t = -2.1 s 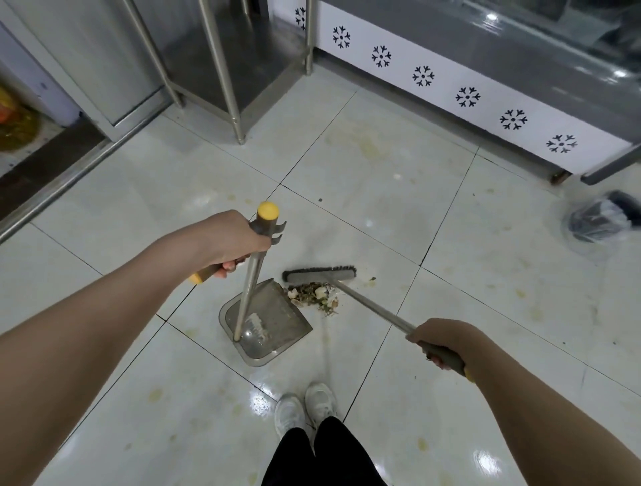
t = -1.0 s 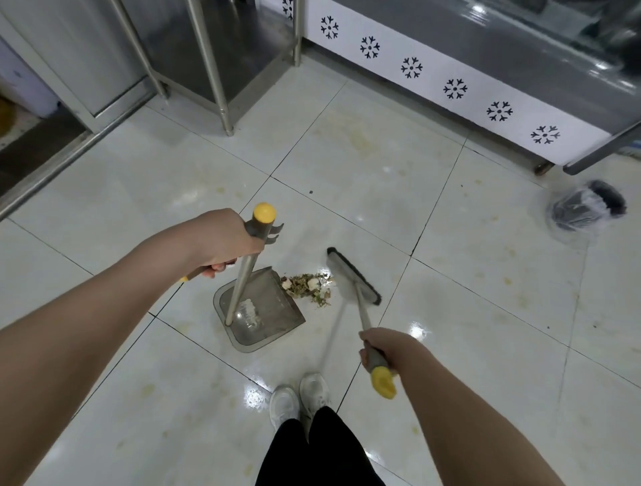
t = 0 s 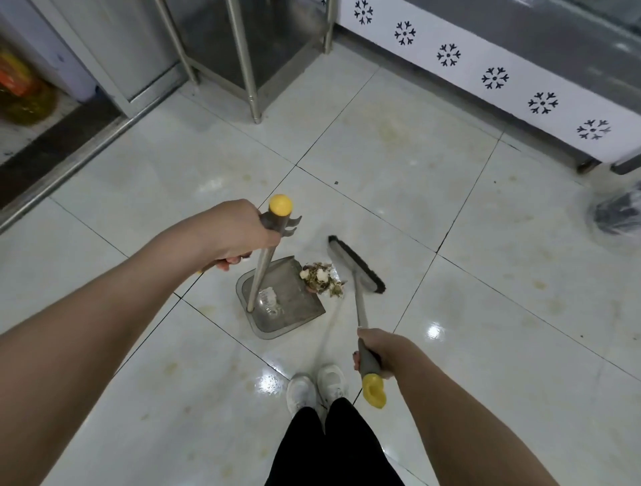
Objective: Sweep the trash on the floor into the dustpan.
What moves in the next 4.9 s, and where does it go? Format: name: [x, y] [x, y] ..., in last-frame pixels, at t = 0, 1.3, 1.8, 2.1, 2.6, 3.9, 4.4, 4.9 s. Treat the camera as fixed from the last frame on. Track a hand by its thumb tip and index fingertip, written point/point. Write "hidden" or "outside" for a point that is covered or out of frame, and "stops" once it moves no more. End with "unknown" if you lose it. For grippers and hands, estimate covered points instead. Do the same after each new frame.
gray long-handled dustpan: [277, 296] [262, 306] [258, 315] [255, 316] [254, 322] [253, 370] [303, 434] [354, 459]
gray broom with yellow-tipped handle: [362, 311] [343, 307] [343, 305] [343, 307] [343, 316] [364, 319] [380, 309] [409, 351]
pile of food scraps: [319, 279] [273, 303] [263, 318] [266, 315] [260, 326] [260, 387] [328, 456] [388, 485]
left hand: [276, 238]/[261, 246] [264, 248]/[246, 254] [266, 244]/[247, 251] [254, 248]/[238, 257] [252, 250]/[229, 257] [242, 307]/[222, 319] [284, 355]/[275, 368] [325, 377]/[318, 393]
right hand: [357, 332]/[356, 345] [340, 323]/[347, 333] [361, 310]/[374, 331] [350, 325]/[359, 337] [364, 320]/[377, 341] [363, 321]/[377, 333] [383, 327]/[393, 328] [427, 368]/[442, 378]

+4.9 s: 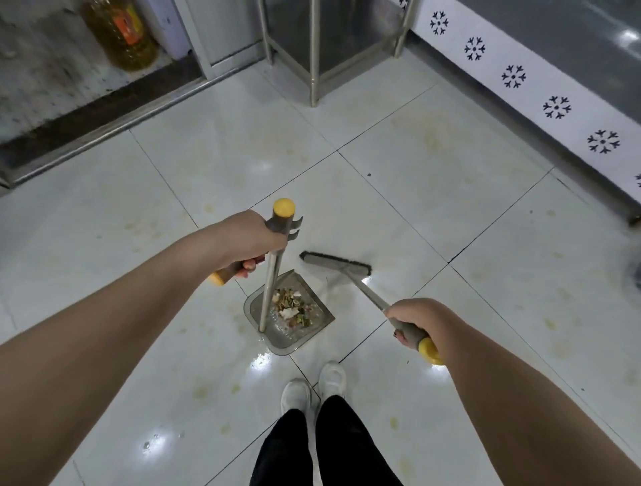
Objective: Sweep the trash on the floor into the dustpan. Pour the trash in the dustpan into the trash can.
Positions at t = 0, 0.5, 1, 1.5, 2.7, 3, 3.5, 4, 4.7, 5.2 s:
gray long-handled dustpan: [281, 310] [278, 301] [272, 282] [267, 283] [262, 291] [257, 298] [258, 307] [264, 326] [352, 398] outside
gray broom with yellow-tipped handle: [372, 296] [389, 272] [368, 270] [331, 293] [320, 296] [335, 285] [332, 306] [374, 313] [494, 393] outside
pile of food scraps: [292, 309] [288, 301] [281, 282] [275, 281] [272, 291] [267, 298] [268, 306] [276, 327] [367, 404] outside
left hand: [278, 247]/[268, 250] [275, 234]/[262, 236] [268, 209]/[259, 211] [263, 214]/[251, 217] [271, 233]/[257, 239] [263, 238]/[248, 246] [264, 244]/[247, 251] [272, 253]/[257, 255] [400, 269]/[390, 272] outside
right hand: [383, 313]/[394, 326] [391, 282]/[397, 297] [368, 279]/[372, 290] [340, 295]/[348, 312] [323, 304]/[326, 310] [339, 288]/[349, 303] [337, 307]/[343, 322] [385, 300]/[390, 310] [545, 360]/[559, 373] outside

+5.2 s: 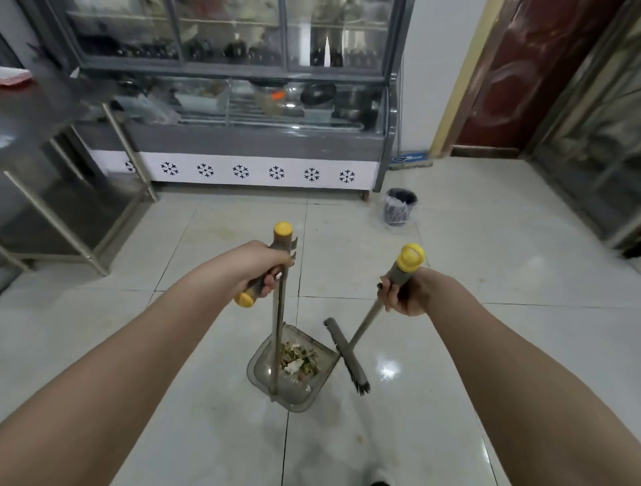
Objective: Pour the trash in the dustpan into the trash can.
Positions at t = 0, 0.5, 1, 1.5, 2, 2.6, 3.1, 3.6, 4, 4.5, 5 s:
gray long-handled dustpan: [287, 365] [453, 331] [513, 274] [516, 198] [544, 169] [543, 140] [528, 113] [536, 93] [527, 91] [515, 92] [508, 93]
gray broom with yellow-tipped handle: [370, 318] [510, 299] [567, 268] [558, 213] [565, 174] [549, 147] [533, 129] [532, 119] [528, 121] [518, 125] [505, 127]
pile of food scraps: [297, 362] [462, 330] [522, 274] [523, 197] [549, 168] [547, 139] [529, 112] [538, 92] [527, 89] [515, 90] [506, 91]
left hand: [289, 263]/[277, 267] [427, 235]/[431, 237] [505, 191]/[507, 189] [517, 145]/[519, 139] [532, 123]/[537, 121] [528, 105]/[532, 101] [519, 80]/[521, 80] [517, 58]/[520, 60] [500, 64]/[504, 66] [487, 76]/[492, 77] [483, 93]/[491, 93]
right hand: [383, 284]/[384, 282] [520, 269]/[529, 268] [583, 243]/[594, 240] [570, 197]/[576, 192] [570, 160]/[578, 156] [551, 135]/[557, 131] [534, 121]/[540, 115] [531, 111]/[538, 106] [526, 113]/[532, 109] [515, 117]/[521, 113] [501, 121]/[507, 118]

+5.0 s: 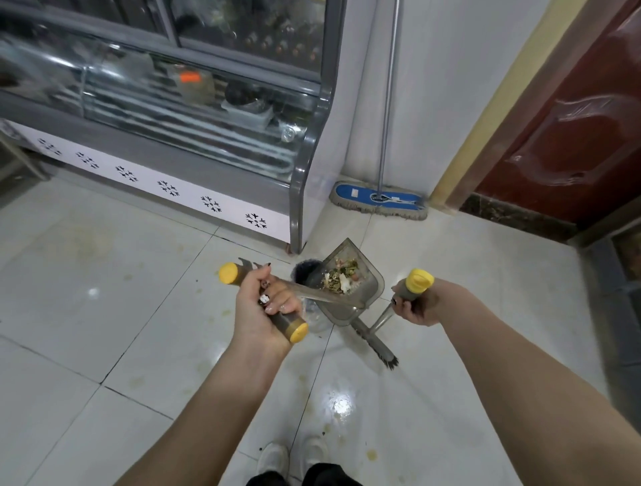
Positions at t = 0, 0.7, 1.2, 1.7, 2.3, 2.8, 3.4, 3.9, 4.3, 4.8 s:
gray long-handled dustpan: [343, 285] [289, 325] [279, 336] [276, 311] [253, 286] [256, 291] [252, 288] [250, 295] [243, 298] [244, 302]
gray broom with yellow-tipped handle: [387, 315] [337, 357] [314, 365] [320, 342] [308, 326] [314, 323] [306, 325] [302, 331] [304, 335] [304, 337]
pile of food scraps: [340, 277] [285, 321] [268, 335] [264, 311] [243, 288] [242, 296] [238, 295] [237, 303] [231, 307] [234, 312]
left hand: [272, 265]/[264, 285] [227, 377]/[227, 367] [204, 367]/[200, 352] [192, 343]/[194, 325] [201, 300]/[195, 283] [210, 299]/[212, 280] [174, 304]/[213, 327] [203, 347]/[214, 357] [192, 349]/[170, 377] [163, 352]/[162, 375]
right hand: [391, 293]/[396, 298] [350, 327]/[348, 337] [333, 339]/[333, 343] [335, 318]/[333, 326] [327, 296]/[324, 304] [329, 296]/[325, 303] [318, 297]/[317, 306] [312, 306]/[309, 315] [315, 309]/[312, 320] [315, 312]/[311, 323]

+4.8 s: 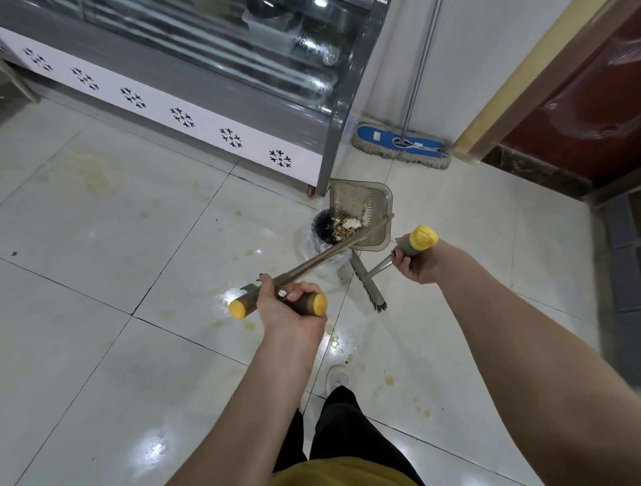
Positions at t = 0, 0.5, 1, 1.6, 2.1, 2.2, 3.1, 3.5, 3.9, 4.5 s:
gray long-handled dustpan: [358, 217] [349, 220] [344, 232] [320, 235] [313, 230] [314, 230] [310, 222] [313, 226] [313, 222] [326, 219]
gray broom with yellow-tipped handle: [386, 264] [379, 269] [369, 274] [357, 275] [353, 274] [352, 273] [348, 274] [342, 269] [343, 270] [353, 269]
pile of food scraps: [347, 227] [338, 231] [324, 242] [304, 254] [305, 255] [302, 256] hidden hidden hidden hidden
left hand: [270, 266]/[282, 285] [239, 274]/[255, 289] [213, 281]/[240, 284] [199, 303]/[225, 300] [169, 307]/[195, 289] [165, 300]/[195, 283] [158, 303]/[169, 284] [162, 287]/[190, 270] [164, 285]/[188, 267] [173, 274]/[192, 268]
right hand: [395, 240]/[397, 249] [390, 244]/[393, 252] [377, 249]/[376, 254] [367, 250]/[368, 256] [362, 248]/[364, 253] [361, 249]/[364, 253] [357, 249]/[359, 256] [353, 246]/[353, 252] [354, 245]/[354, 252] [364, 246]/[363, 255]

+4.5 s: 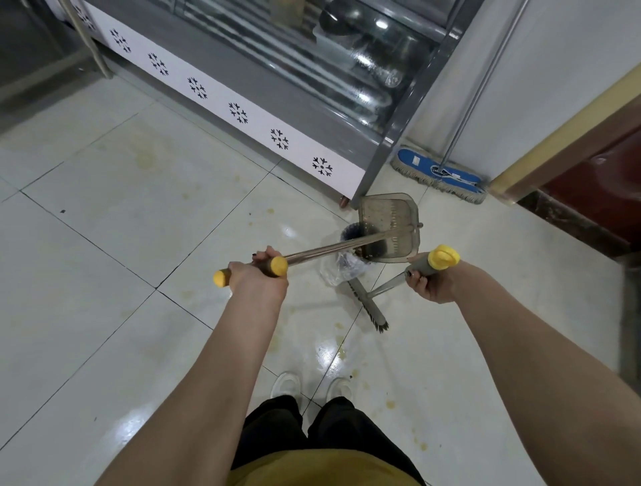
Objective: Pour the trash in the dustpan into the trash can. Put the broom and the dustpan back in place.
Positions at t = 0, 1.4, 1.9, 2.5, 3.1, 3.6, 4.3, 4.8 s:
gray long-handled dustpan: [386, 229] [535, 275] [588, 302] outside [618, 240] [616, 141] [596, 125] [538, 122]
gray broom with yellow-tipped handle: [394, 283] [526, 313] [565, 318] [614, 326] [624, 285] [614, 207] [607, 144] [563, 123]
left hand: [236, 254]/[256, 251] [539, 177]/[543, 180] [640, 177]/outside outside outside outside/[640, 63] [589, 61]/[586, 56] [521, 75]/[514, 68]
right hand: [408, 263]/[407, 271] [538, 289]/[549, 298] [595, 289]/[603, 296] outside outside [635, 189]/outside [615, 120]/[626, 120] [567, 100]/[572, 98]

